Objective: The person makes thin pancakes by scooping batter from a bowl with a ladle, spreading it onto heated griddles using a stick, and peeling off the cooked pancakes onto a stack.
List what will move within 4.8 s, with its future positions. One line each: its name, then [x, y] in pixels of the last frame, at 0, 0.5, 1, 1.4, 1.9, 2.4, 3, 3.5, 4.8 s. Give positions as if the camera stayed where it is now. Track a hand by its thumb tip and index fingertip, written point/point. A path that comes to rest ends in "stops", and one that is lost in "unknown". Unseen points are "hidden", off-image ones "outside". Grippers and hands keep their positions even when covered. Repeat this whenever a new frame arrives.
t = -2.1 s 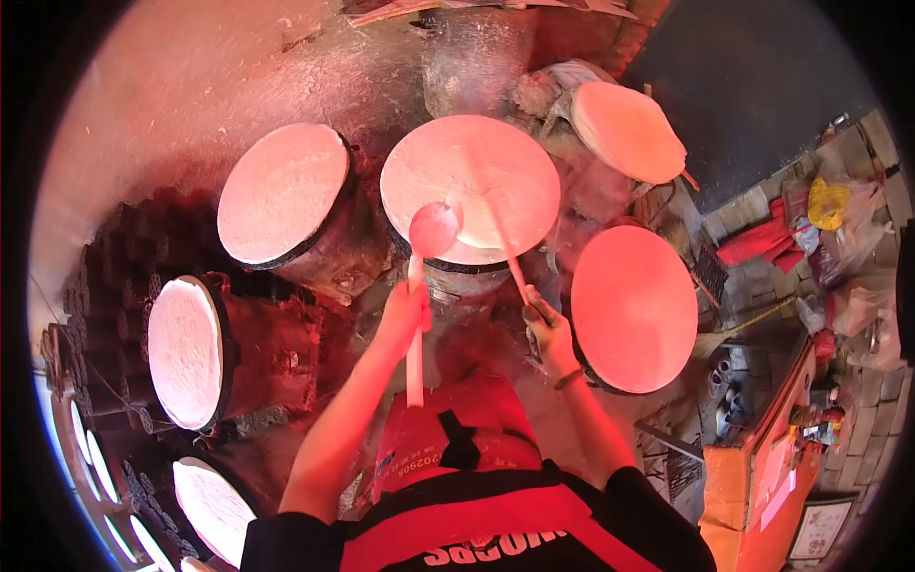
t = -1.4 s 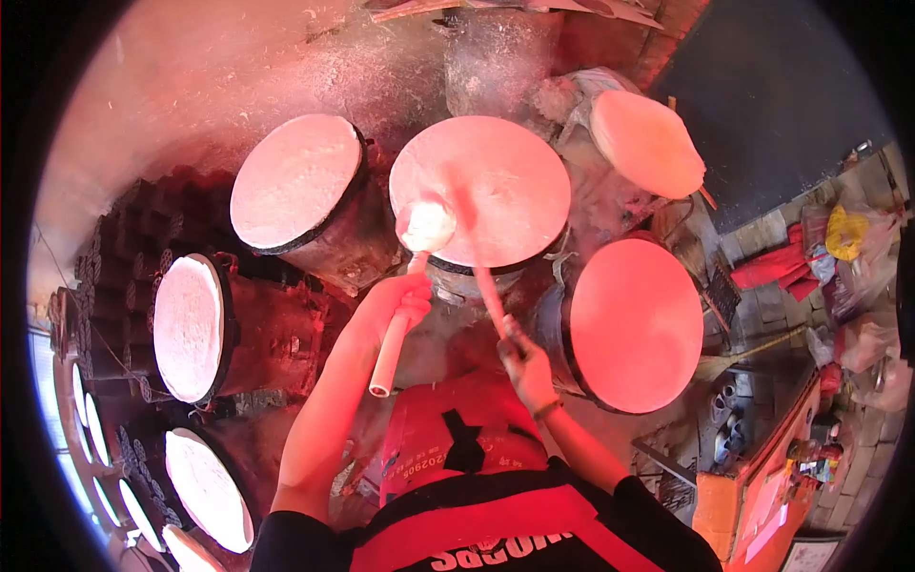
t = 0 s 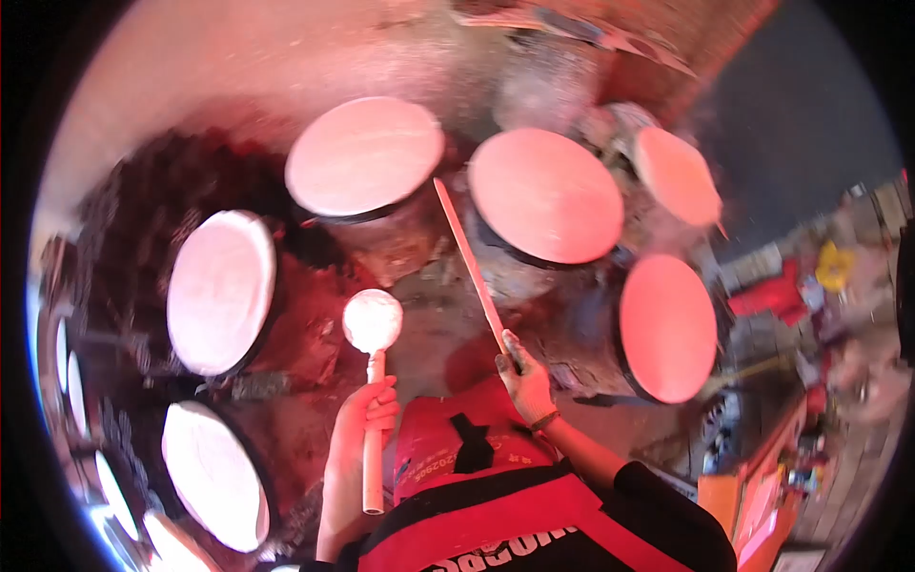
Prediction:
metal ladle with white handle: [376, 375] [260, 470] [285, 546] outside outside outside outside [186, 518] [287, 569]
long flat wooden spreading stick: [476, 275] [192, 361] [196, 514] outside hidden [143, 502] [168, 535] [167, 456] [201, 463]
thin round pancake: [214, 475] [214, 475] [214, 475] [214, 475] [149, 562] [187, 555] stops
left hand: [379, 380]/[387, 377] [266, 468]/[264, 460] [286, 545]/[281, 536] outside outside outside outside [190, 517]/[185, 519] [286, 558]/[295, 563]
right hand: [501, 359]/[512, 329] [256, 341]/[258, 334] [206, 455]/[206, 449] [235, 528]/[235, 518] unknown

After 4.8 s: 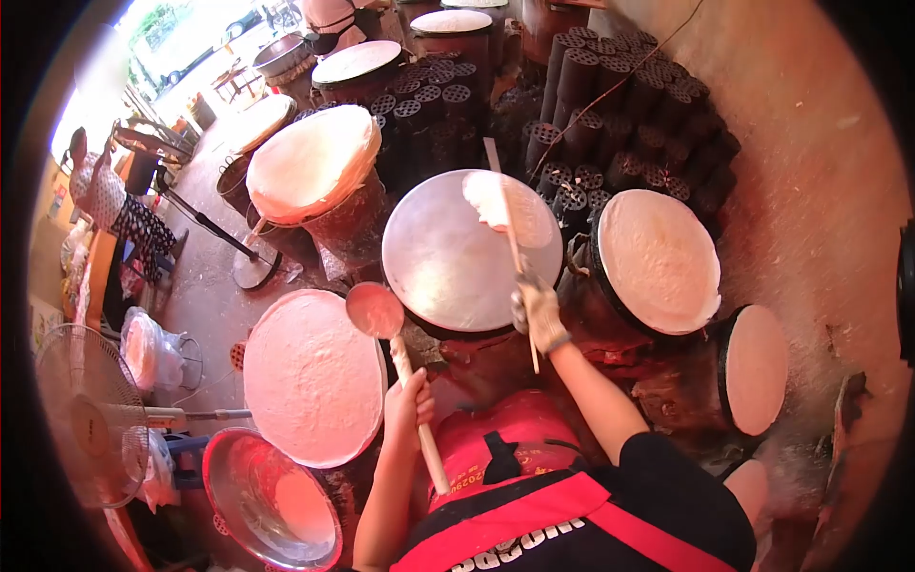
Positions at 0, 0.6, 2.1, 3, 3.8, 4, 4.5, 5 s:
metal ladle with white handle: [403, 369] [413, 412] [478, 444] [378, 464] [401, 481] [415, 472] [465, 428] [487, 422]
long flat wooden spreading stick: [513, 250] [523, 251] [482, 238] [435, 309] [477, 334] [484, 350] [541, 314] [565, 257]
left hand: [423, 372]/[418, 383] [431, 403]/[433, 403] [494, 432]/[485, 428] [400, 471]/[395, 456] [425, 489]/[419, 473] [439, 476]/[430, 460] [491, 434]/[481, 420] [513, 419]/[502, 410]
right hand: [519, 275]/[519, 266] [538, 276]/[534, 266] [543, 242]/[525, 242] [455, 370]/[459, 341] [477, 349]/[472, 345] [497, 371]/[491, 353] [573, 343]/[559, 332] [586, 277]/[575, 276]

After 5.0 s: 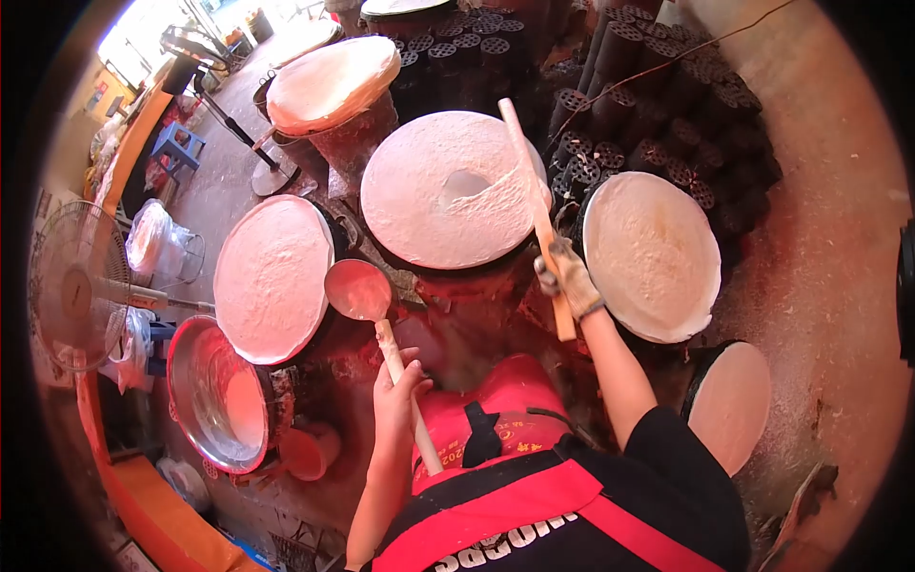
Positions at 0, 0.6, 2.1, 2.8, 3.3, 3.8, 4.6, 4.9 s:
metal ladle with white handle: [392, 355] [366, 350] [360, 258] [362, 326] [363, 315] [234, 404] [217, 427] [227, 451]
long flat wooden spreading stick: [538, 214] [450, 234] [498, 252] [569, 157] [714, 56] outside [362, 68] [199, 308]
thin round pancake: [650, 256] [650, 256] [650, 256] [657, 255] [673, 203] [305, 50] [333, 78] [333, 78]
left hand: [417, 360]/[413, 348] [378, 360]/[378, 354] [367, 250]/[372, 256] [358, 328]/[374, 325] [363, 308]/[377, 301] [235, 402]/[238, 392] [215, 429]/[216, 415] [225, 447]/[227, 443]
right hand: [553, 241]/[545, 239] [460, 265]/[463, 247] [497, 292]/[498, 281] [593, 227]/[608, 221] [671, 156]/[665, 156] outside [346, 90]/[345, 99] [202, 283]/[215, 289]

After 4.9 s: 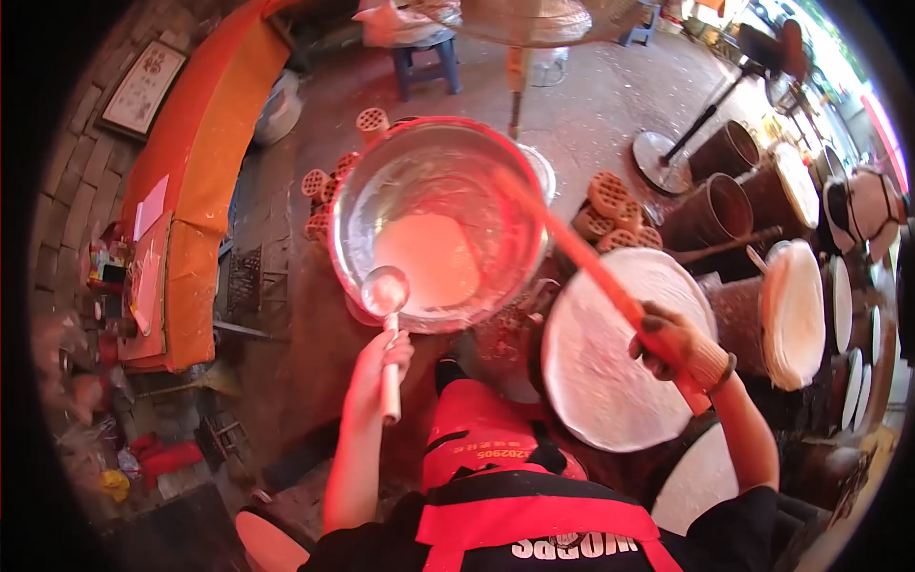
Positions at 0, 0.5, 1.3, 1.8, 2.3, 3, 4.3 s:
metal ladle with white handle: [390, 336] [388, 269] [386, 251] [436, 265] [279, 240] [412, 463] outside
long flat wooden spreading stick: [603, 279] [422, 214] [482, 313] [463, 312] [423, 289] [586, 514] outside
left hand: [394, 330]/[401, 331] [394, 260]/[395, 260] [397, 228]/[397, 223] [444, 272]/[438, 270] [284, 221]/[297, 213] [418, 457]/[401, 472] outside
right hand: [653, 314]/[636, 312] [456, 213]/[446, 212] [485, 345]/[494, 337] [481, 376]/[485, 339] [517, 417]/[507, 375] outside outside

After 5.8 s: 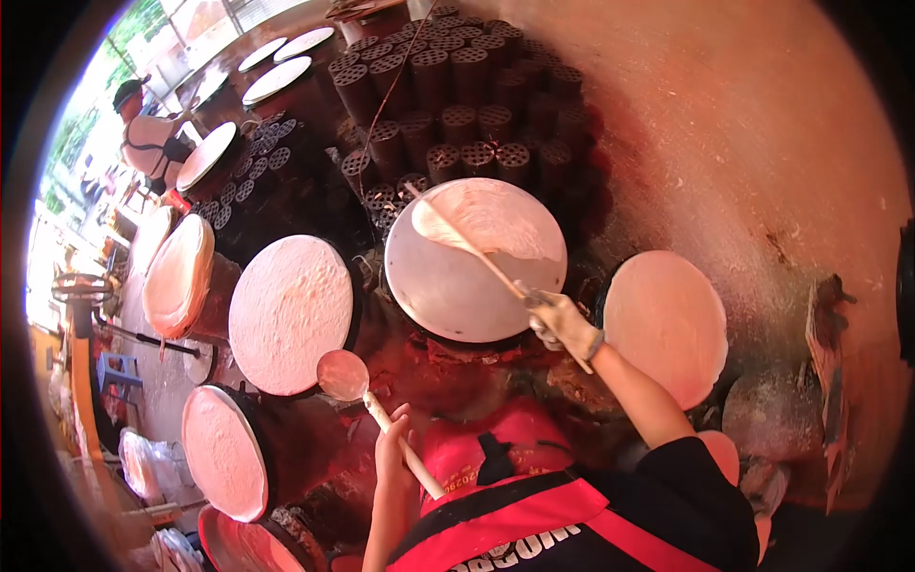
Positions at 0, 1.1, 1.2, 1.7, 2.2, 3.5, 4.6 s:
metal ladle with white handle: [380, 415] [427, 443] [427, 440] [383, 447] [339, 503] [438, 439] [479, 360]
long flat wooden spreading stick: [497, 275] [492, 227] [481, 259] [549, 326] [411, 334] [548, 325] [520, 359]
left hand: [404, 418]/[405, 407] [450, 438]/[445, 426] [451, 435]/[446, 423] [406, 463]/[409, 451] [364, 519]/[364, 504] [467, 449]/[467, 444] [487, 354]/[486, 361]
right hand: [525, 297]/[519, 286] [546, 252]/[539, 256] [545, 273]/[541, 279] [551, 397]/[536, 382] [407, 356]/[412, 341] [546, 329]/[540, 321] [543, 385]/[533, 374]

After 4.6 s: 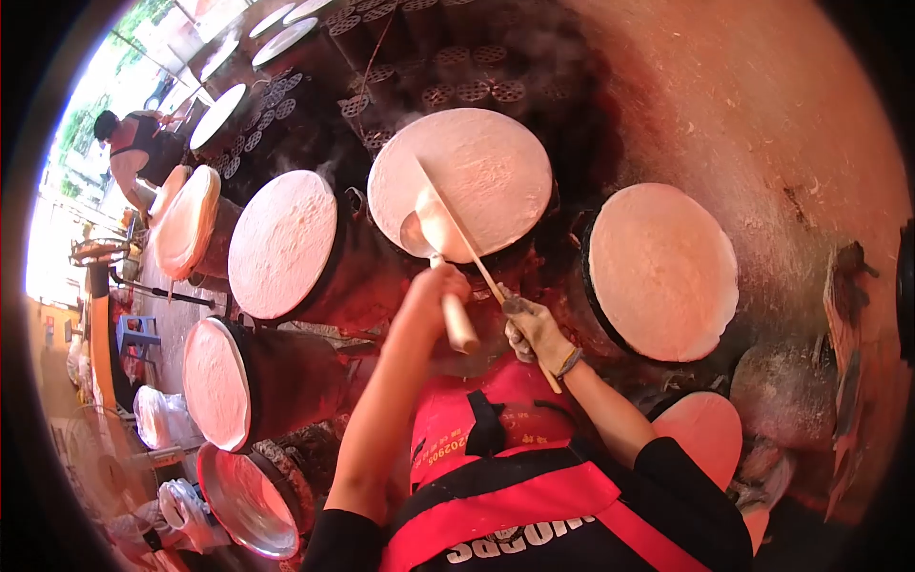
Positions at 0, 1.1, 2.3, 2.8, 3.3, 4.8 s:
metal ladle with white handle: [440, 272] [264, 497] [162, 437] [157, 393] [179, 386] [256, 512]
long flat wooden spreading stick: [486, 275] [234, 389] [185, 151] [200, 177] [228, 353] [207, 402]
thin round pancake: [216, 383] [216, 383] [171, 218] [184, 228] stops
left hand: [449, 266]/[447, 273] [268, 496]/[271, 493] [163, 445]/[163, 432] [156, 394]/[164, 390] [182, 396]/[180, 393] [255, 503]/[257, 503]
right hand: [509, 304]/[502, 293] [279, 418]/[276, 403] [187, 179]/[197, 184] [200, 199]/[206, 200] [261, 377]/[260, 371] [217, 411]/[218, 401]

